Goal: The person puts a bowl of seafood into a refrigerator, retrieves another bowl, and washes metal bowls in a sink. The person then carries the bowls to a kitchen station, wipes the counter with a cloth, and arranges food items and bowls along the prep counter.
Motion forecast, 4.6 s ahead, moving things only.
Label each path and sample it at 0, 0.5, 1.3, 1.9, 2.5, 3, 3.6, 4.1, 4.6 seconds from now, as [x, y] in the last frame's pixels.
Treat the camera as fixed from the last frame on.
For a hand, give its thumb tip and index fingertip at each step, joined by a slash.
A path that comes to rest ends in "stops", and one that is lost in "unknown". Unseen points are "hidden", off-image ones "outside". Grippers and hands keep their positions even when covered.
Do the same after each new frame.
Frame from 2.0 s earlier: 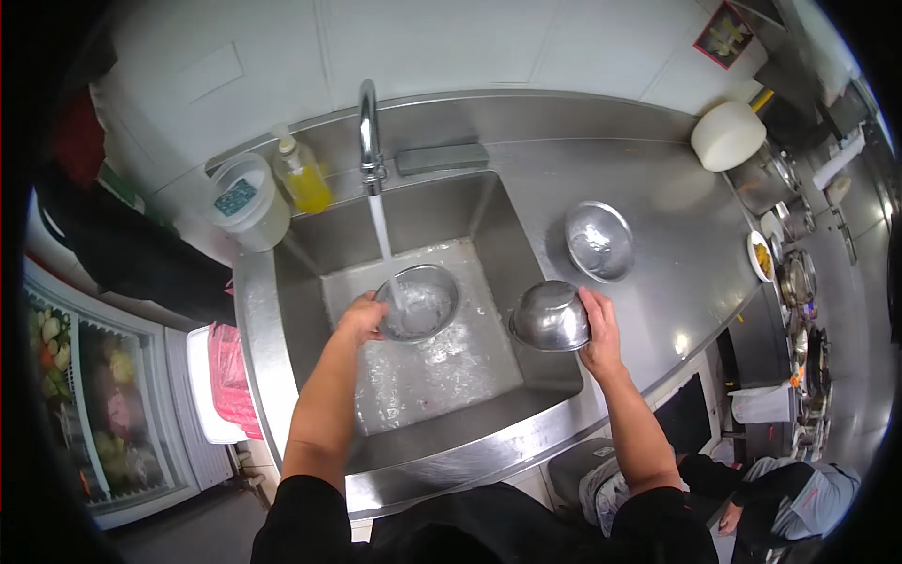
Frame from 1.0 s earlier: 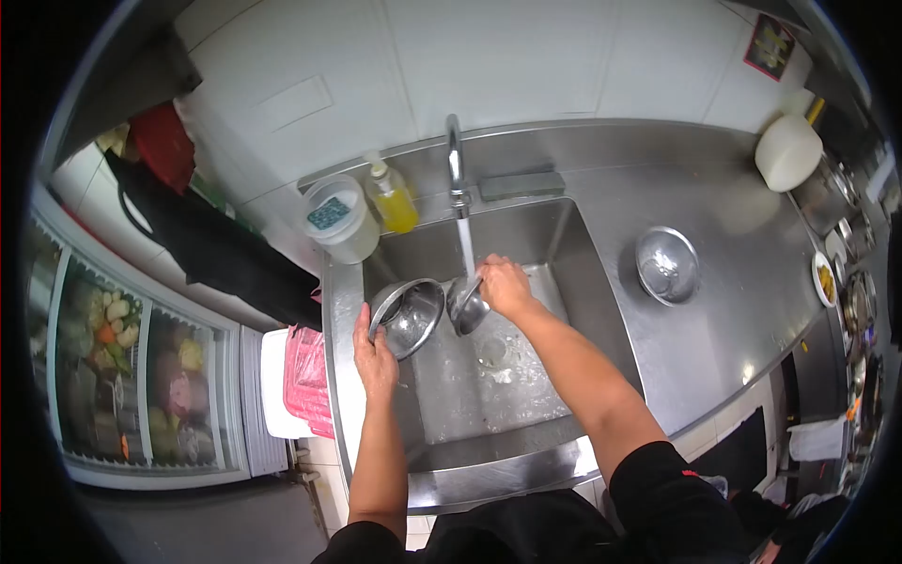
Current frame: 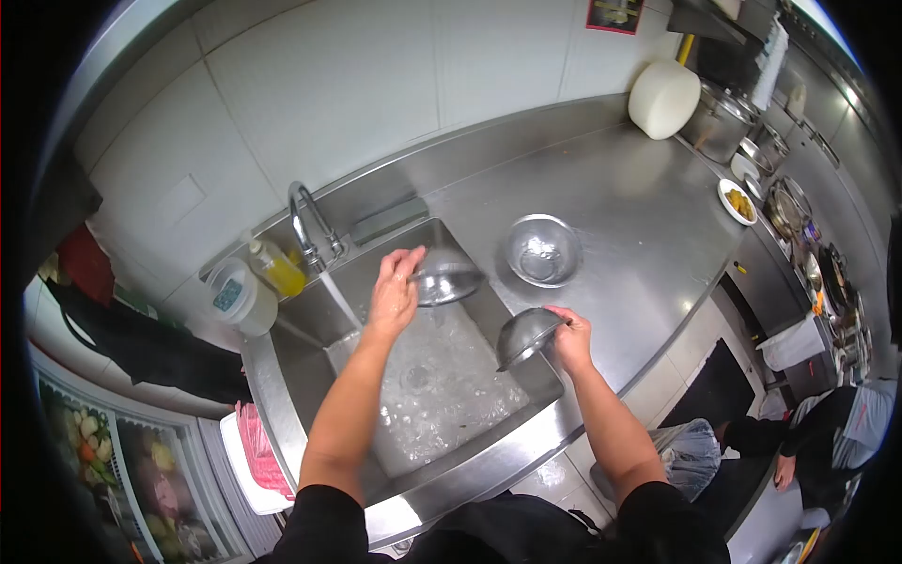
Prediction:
steel mixing bowl: [444, 279] [543, 242] [541, 240] [561, 255] [662, 325] [631, 518] [554, 492] [577, 504] [626, 516]
small steel bowl: [527, 337] [555, 345] [570, 355] [689, 457] [694, 563] outside outside outside outside
steel mixing bowl: [543, 250] [543, 250] [538, 247] [557, 270] hidden hidden hidden hidden hidden
left hand: [413, 279]/[417, 251] [447, 248]/[442, 248] [517, 242]/[505, 267] [516, 249]/[543, 220] [636, 315]/[639, 299] [619, 505]/[615, 503] [534, 481]/[528, 482] [567, 489]/[561, 491] [617, 503]/[612, 504]
right hand: [556, 327]/[542, 311] [582, 344]/[577, 349] [598, 372]/[596, 382] [689, 482]/[701, 467] outside outside outside outside outside

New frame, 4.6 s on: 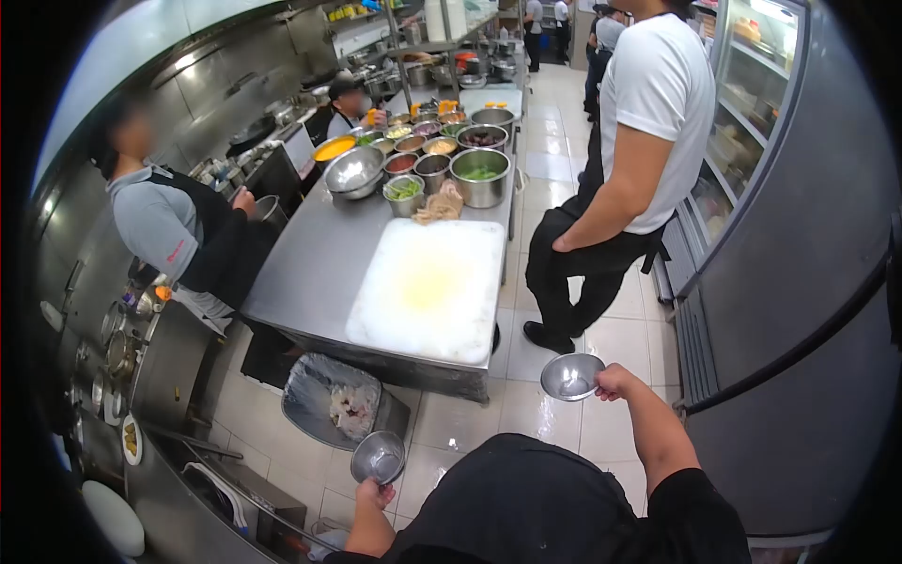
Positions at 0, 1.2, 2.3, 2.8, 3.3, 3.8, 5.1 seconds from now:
steel mixing bowl: [378, 460] [374, 301] [398, 169] [449, 124] [447, 121] [497, 78] [450, 68]
small steel bowl: [572, 376] [655, 319] [559, 165] [546, 128] [536, 87] [557, 84] [508, 56]
left hand: [375, 478]/[380, 476] [370, 326]/[365, 320] [408, 172]/[400, 170] [455, 123]/[448, 121] [452, 108]/[442, 104] [492, 70]/[486, 70] [467, 61]/[461, 64]
right hand: [597, 379]/[598, 389] [666, 338]/[666, 339] [573, 179]/[571, 185] [555, 138]/[551, 142] [542, 98]/[539, 100] [566, 94]/[563, 96] [515, 65]/[518, 66]

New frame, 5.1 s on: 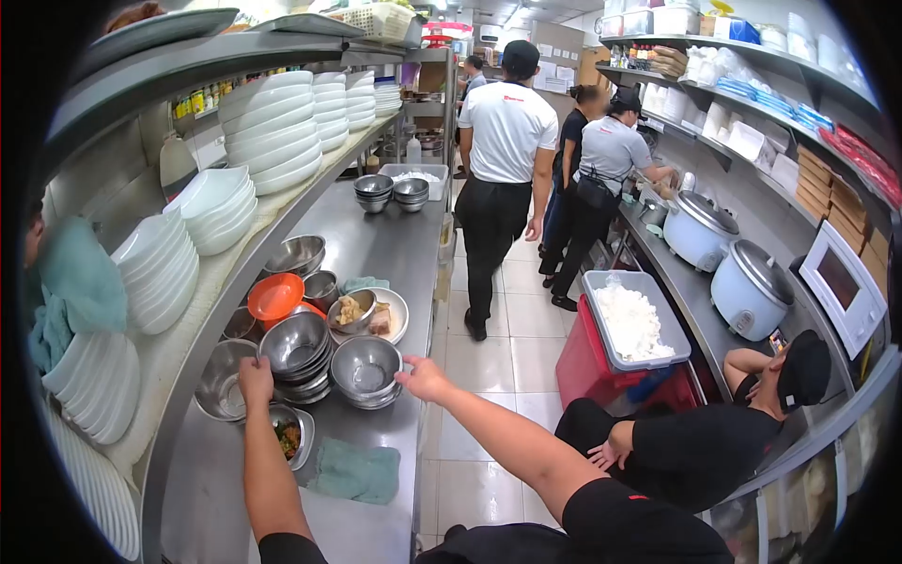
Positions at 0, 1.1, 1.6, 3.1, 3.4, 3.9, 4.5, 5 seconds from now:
small steel bowl: [366, 367] [369, 389] [369, 389] hidden hidden hidden hidden hidden
right hand: [396, 375]/[407, 355] [500, 511]/[500, 506] unknown

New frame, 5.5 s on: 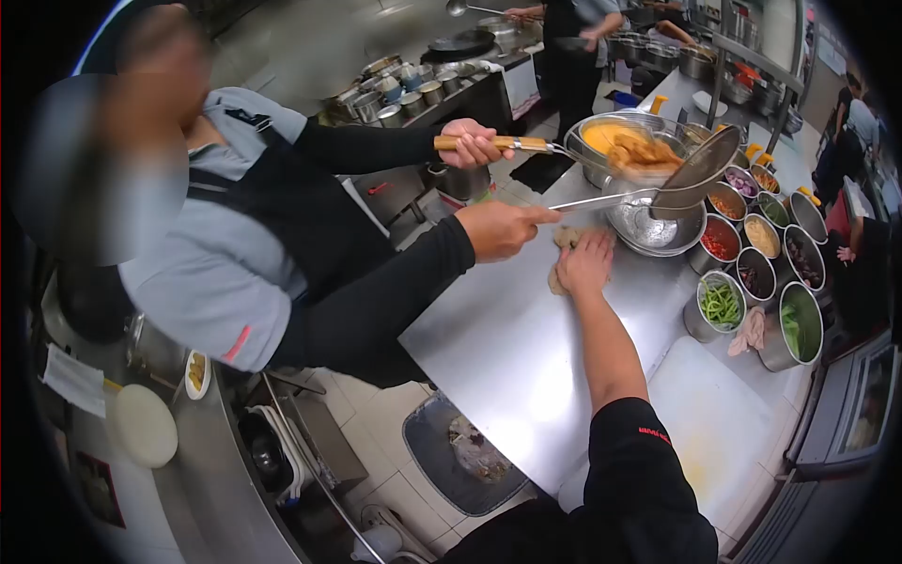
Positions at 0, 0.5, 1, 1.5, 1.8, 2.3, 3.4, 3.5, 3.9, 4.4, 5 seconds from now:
tan wiping cloth: [569, 254] [539, 288] [503, 327] [623, 361] [514, 437] [554, 321] [541, 195] [545, 196] [584, 203] [605, 320] [633, 291]
left hand: [413, 524]/[414, 529] [419, 489]/[418, 495] [434, 478]/[431, 484] [423, 497]/[423, 501] [414, 509]/[415, 513] [401, 516]/[401, 522] [449, 338]/[443, 317] [450, 337]/[444, 316] [447, 339]/[440, 319] [433, 352]/[428, 334] [407, 563]/[405, 562]
right hand: [567, 250]/[591, 232] [533, 207]/[538, 196] [520, 351]/[522, 318] [578, 392]/[620, 368] [501, 466]/[507, 463] [533, 357]/[549, 328] [535, 195]/[546, 180] [538, 200]/[548, 184] [568, 225]/[595, 216] [598, 348]/[627, 330] [609, 319]/[627, 295]

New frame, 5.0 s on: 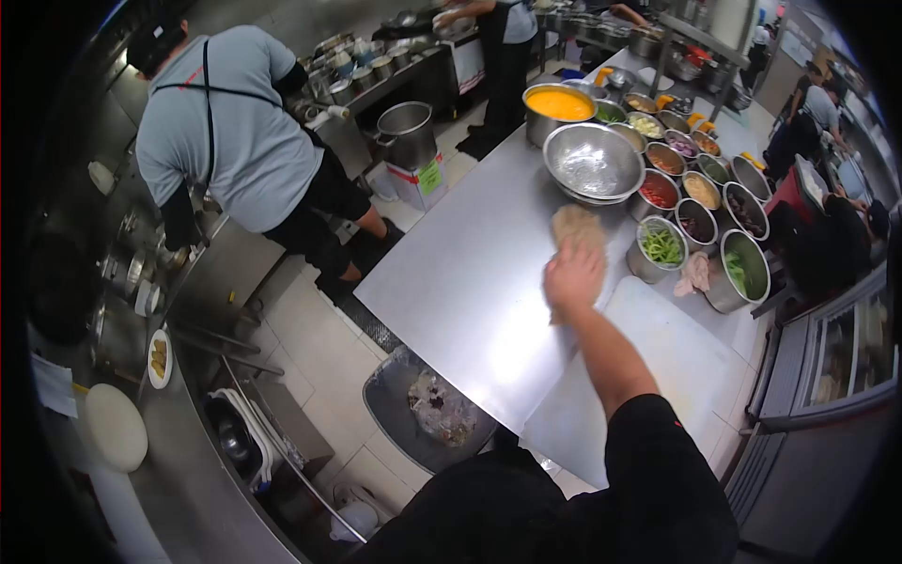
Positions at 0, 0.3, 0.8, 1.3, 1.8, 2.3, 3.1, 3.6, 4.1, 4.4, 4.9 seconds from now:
tan wiping cloth: [576, 237] [490, 330] [523, 360] [600, 366] [685, 288] stops
perforated steel colander bowl: [593, 162] [593, 162] [593, 162] [593, 162] [593, 162] [592, 160] [369, 399] [436, 457] [561, 238] [581, 140] [588, 157]
left hand: [386, 533]/[384, 532] [382, 513]/[382, 510] [408, 547]/[407, 547] [521, 417]/[511, 400] [609, 312]/[597, 305] [576, 175]/[570, 187] [369, 450]/[332, 443] [443, 489]/[405, 484] [570, 301]/[558, 292] [593, 172]/[582, 176] [731, 106]/[712, 93]
right hand: [555, 262]/[571, 240] [470, 381]/[480, 348] [527, 389]/[526, 372] [618, 389]/[615, 363] [680, 308]/[692, 289] [677, 320]/[695, 298] [679, 326]/[694, 300] [792, 408]/[793, 405] [781, 346]/[780, 339] [799, 345]/[799, 345] [814, 331]/[814, 342]

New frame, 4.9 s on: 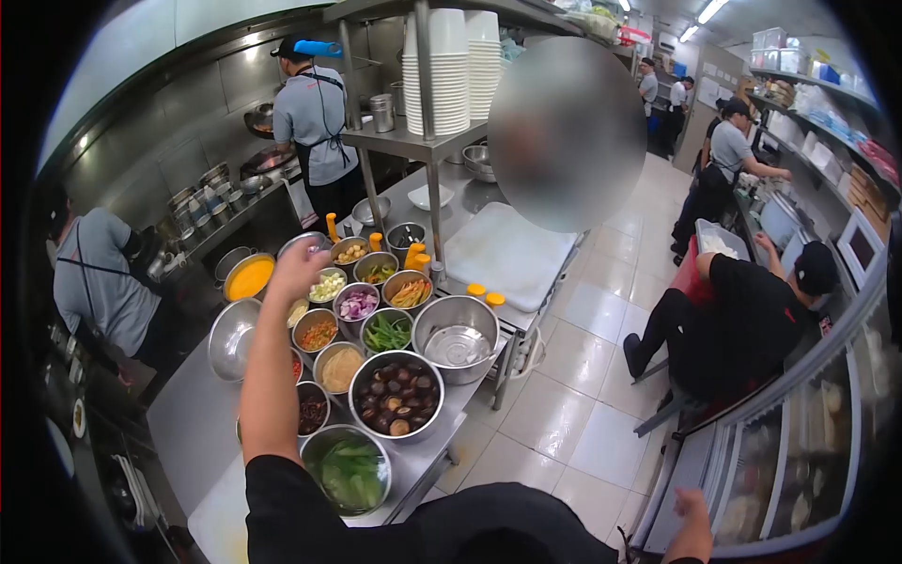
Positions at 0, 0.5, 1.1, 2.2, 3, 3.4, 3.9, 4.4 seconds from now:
small steel bowl with food residue: [371, 211] [371, 211] hidden [598, 316] hidden outside hidden hidden
left hand: [327, 258]/[315, 246] [497, 204]/[481, 194] [385, 222]/[376, 225] [583, 341]/[576, 332] unknown
right hand: [675, 485]/[676, 497] [593, 333]/[595, 333] [679, 379]/[686, 387] [629, 317]/[613, 327] outside outside unknown

